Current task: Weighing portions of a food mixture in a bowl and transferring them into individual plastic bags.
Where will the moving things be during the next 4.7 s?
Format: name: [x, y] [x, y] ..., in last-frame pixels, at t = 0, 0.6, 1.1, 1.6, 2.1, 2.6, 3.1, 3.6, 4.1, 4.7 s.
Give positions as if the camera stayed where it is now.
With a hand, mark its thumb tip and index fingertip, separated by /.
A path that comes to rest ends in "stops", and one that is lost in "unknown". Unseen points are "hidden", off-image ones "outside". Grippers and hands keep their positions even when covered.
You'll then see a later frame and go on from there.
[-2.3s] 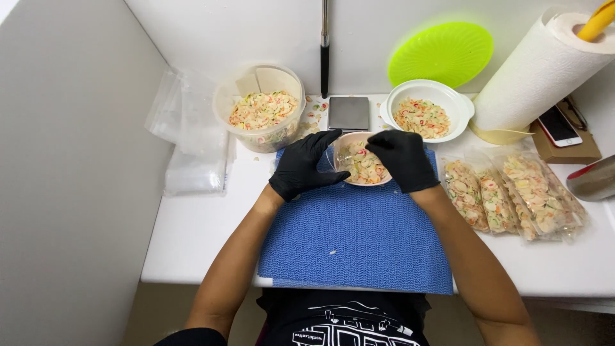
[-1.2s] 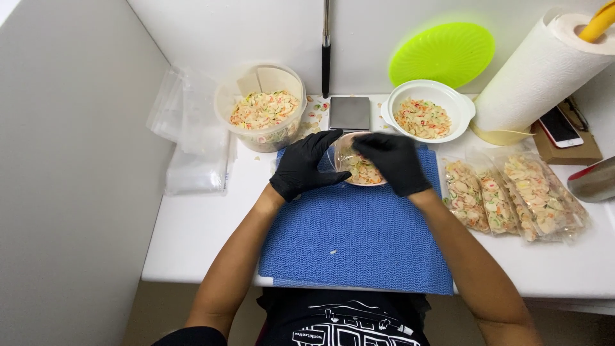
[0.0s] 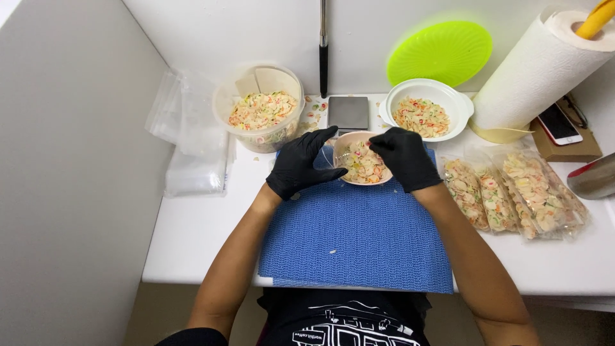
right hand: [368, 148]/[368, 143] [361, 164]/[361, 158] [354, 148]/[352, 141] [363, 162]/[363, 156] [355, 174]/[359, 158] [356, 163]/[356, 156] [367, 162]/[365, 158] [364, 160]/[362, 149] [359, 146]/[358, 141] [358, 161]/[356, 157]

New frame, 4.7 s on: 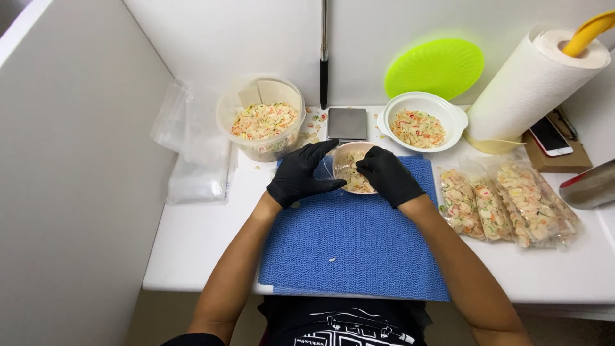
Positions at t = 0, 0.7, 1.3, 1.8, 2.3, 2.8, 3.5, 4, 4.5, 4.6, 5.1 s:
clear plastic bag: [332, 167] [333, 167] [333, 167] [334, 166] [332, 167] [332, 165] [332, 165] [332, 166] [315, 153] [317, 154] [330, 163]
left hand: [344, 182]/[338, 139] [344, 183]/[338, 140] [344, 184]/[339, 140] [343, 183]/[339, 140] [343, 184]/[339, 142] [341, 180]/[336, 138] [342, 182]/[337, 139] [343, 183]/[338, 140] [331, 170]/[320, 127] [332, 170]/[322, 127] [340, 177]/[334, 136]
right hand: [357, 170]/[355, 167] [357, 171]/[357, 166] [358, 157]/[355, 150] [367, 164]/[366, 161] [354, 162]/[354, 155] [362, 158]/[363, 154] [364, 166]/[363, 162] [345, 163]/[340, 158] [352, 175]/[356, 160] [353, 175]/[354, 165] [359, 164]/[356, 160]

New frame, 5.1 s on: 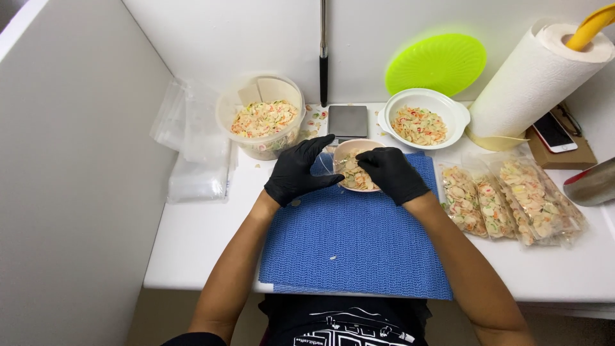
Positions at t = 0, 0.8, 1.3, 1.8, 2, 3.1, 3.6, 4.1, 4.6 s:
right hand: [360, 162]/[357, 158] [355, 169]/[356, 166] [347, 160]/[342, 154] [358, 171]/[357, 167] [360, 163]/[360, 159] [352, 155]/[353, 149] [359, 170]/[358, 166] [349, 159]/[347, 153] [364, 165]/[365, 161]

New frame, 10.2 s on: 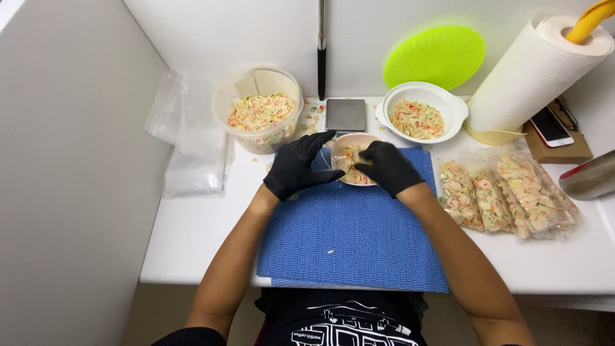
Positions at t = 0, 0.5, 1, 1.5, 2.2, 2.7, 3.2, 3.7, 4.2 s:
right hand: [356, 166]/[361, 157] [362, 170]/[362, 162] [351, 150]/[351, 145] [359, 163]/[359, 159] [358, 160]/[361, 153] [356, 147]/[358, 144] [357, 166]/[358, 162] [346, 153]/[346, 151] [361, 160]/[362, 158]

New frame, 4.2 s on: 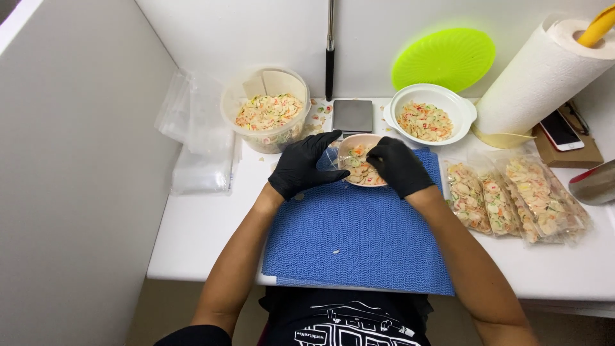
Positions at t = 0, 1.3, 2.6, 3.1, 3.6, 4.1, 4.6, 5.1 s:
clear plastic bag: [338, 158] [324, 141] [339, 157] stops
left hand: [345, 172]/[341, 130] [340, 157]/[333, 114] [348, 171]/[342, 128] stops
right hand: [367, 160]/[368, 158] [358, 163]/[362, 149] [362, 162]/[365, 157] [362, 152]/[367, 148] [354, 151]/[353, 145] [365, 159]/[364, 154] [360, 166]/[362, 159] [363, 149]/[366, 142]

